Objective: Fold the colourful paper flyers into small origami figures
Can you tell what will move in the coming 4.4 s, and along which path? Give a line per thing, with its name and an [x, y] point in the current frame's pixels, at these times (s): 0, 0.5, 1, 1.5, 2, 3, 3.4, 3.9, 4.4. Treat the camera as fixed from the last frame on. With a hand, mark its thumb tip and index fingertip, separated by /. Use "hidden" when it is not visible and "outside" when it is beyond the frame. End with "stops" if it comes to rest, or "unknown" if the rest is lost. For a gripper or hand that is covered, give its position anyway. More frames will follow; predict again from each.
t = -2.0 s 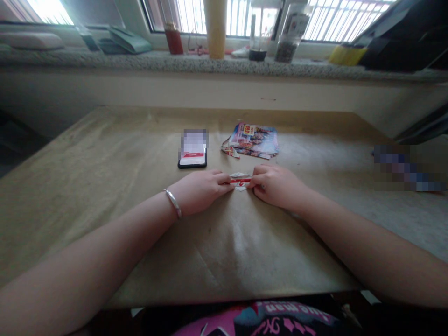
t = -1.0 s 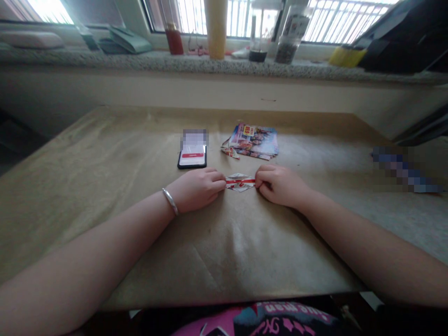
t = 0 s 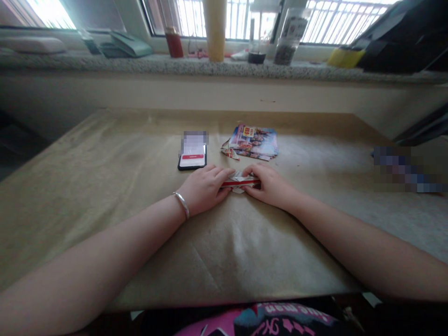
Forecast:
left hand: [230, 188]/[233, 173] [226, 182]/[231, 172] [227, 183]/[231, 183] [234, 188]/[236, 185] [231, 188]/[233, 189] [228, 193]/[236, 190] [228, 190]/[235, 189] stops
right hand: [245, 188]/[244, 180] [244, 185]/[239, 166] [244, 184]/[242, 184] [243, 183]/[242, 183] [243, 192]/[239, 190] [263, 186]/[264, 189] [251, 189]/[249, 184] [241, 192]/[238, 188] [241, 188]/[241, 189]

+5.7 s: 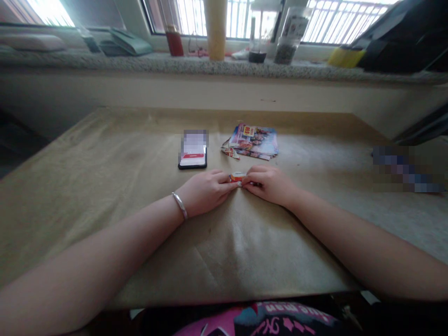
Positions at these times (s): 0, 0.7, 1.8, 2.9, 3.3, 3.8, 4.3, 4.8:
left hand: [232, 191]/[240, 186] [233, 190]/[239, 187] [229, 192]/[241, 185] [226, 190]/[232, 189] [223, 189]/[225, 192] [218, 189]/[227, 190] [229, 192]/[238, 187] [226, 190]/[224, 191]
right hand: [244, 185]/[242, 187] [244, 185]/[241, 185] [245, 185]/[240, 186] [252, 186]/[248, 188] [255, 186]/[251, 189] [259, 186]/[254, 190] [252, 187]/[242, 188] [256, 187]/[248, 189]

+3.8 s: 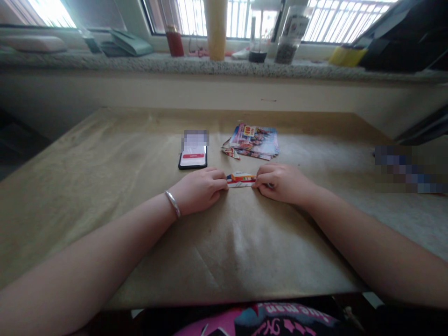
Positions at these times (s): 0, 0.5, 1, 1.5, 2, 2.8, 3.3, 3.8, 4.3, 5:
left hand: [219, 189]/[228, 190] [230, 192]/[239, 187] [227, 190]/[225, 191] [230, 192]/[240, 185] [230, 191]/[239, 183] [231, 194]/[242, 184] [234, 192]/[241, 183] [236, 206]/[240, 182] [231, 188]/[238, 183] [230, 190]/[226, 190]
right hand: [260, 186]/[256, 190] [254, 187]/[243, 188] [257, 187]/[250, 189] [254, 181]/[246, 180] [256, 179]/[243, 180] [250, 182]/[241, 182] [246, 186]/[241, 184] [250, 187]/[240, 183] [245, 193]/[243, 190] [241, 194]/[238, 189]

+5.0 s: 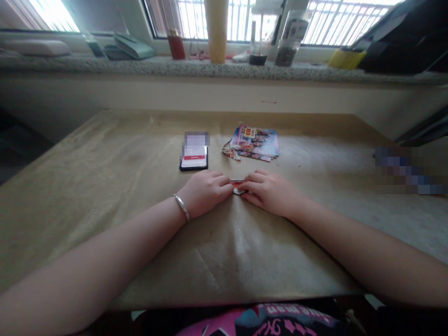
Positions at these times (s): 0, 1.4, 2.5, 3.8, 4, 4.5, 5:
left hand: [231, 191]/[226, 192] [234, 192]/[239, 187] [236, 191]/[238, 187] [234, 191]/[239, 187] [233, 191]/[238, 187] [227, 190]/[232, 189] [222, 189]/[227, 191]
right hand: [242, 195]/[239, 191] [245, 186]/[243, 185] [246, 185]/[245, 187] [248, 187]/[243, 188] [248, 187]/[244, 189] [252, 187]/[248, 189] [253, 188]/[251, 190]

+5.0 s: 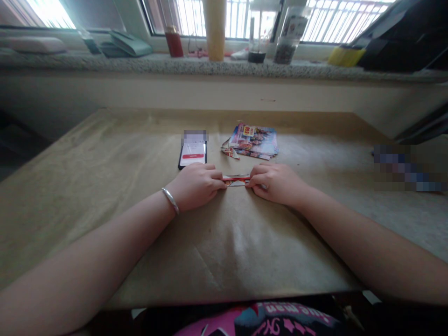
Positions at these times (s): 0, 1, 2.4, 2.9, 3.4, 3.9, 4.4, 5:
left hand: [221, 188]/[225, 189] [220, 186]/[226, 189] [233, 179]/[228, 183] [232, 179]/[233, 178] [231, 179]/[231, 178] [230, 182]/[232, 184] [233, 181]/[227, 184] [226, 182]/[226, 184]
right hand: [252, 186]/[249, 188] [248, 188]/[252, 185] [242, 176]/[240, 180] [241, 174]/[240, 176] [240, 178]/[241, 178] [242, 183]/[243, 185] [240, 182]/[241, 183] [255, 179]/[255, 182]

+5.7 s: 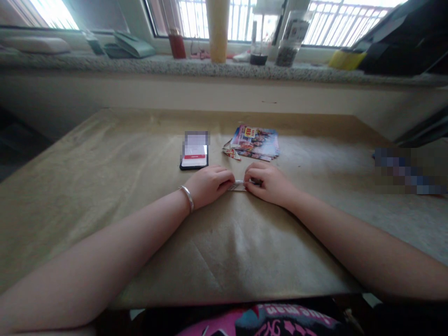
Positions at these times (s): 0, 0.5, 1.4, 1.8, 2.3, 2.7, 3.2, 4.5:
left hand: [232, 182]/[232, 185] [231, 180]/[233, 182] [233, 183]/[235, 184] [234, 186]/[237, 186] [234, 186]/[237, 187] [235, 188]/[238, 187] [233, 193]/[238, 191] [238, 197]/[240, 186]
right hand: [246, 184]/[245, 186] [244, 181]/[244, 169] [245, 182]/[245, 184] [244, 185]/[246, 188] [242, 185]/[245, 188] [243, 190]/[244, 190] [248, 185]/[247, 187] [246, 183]/[240, 177]

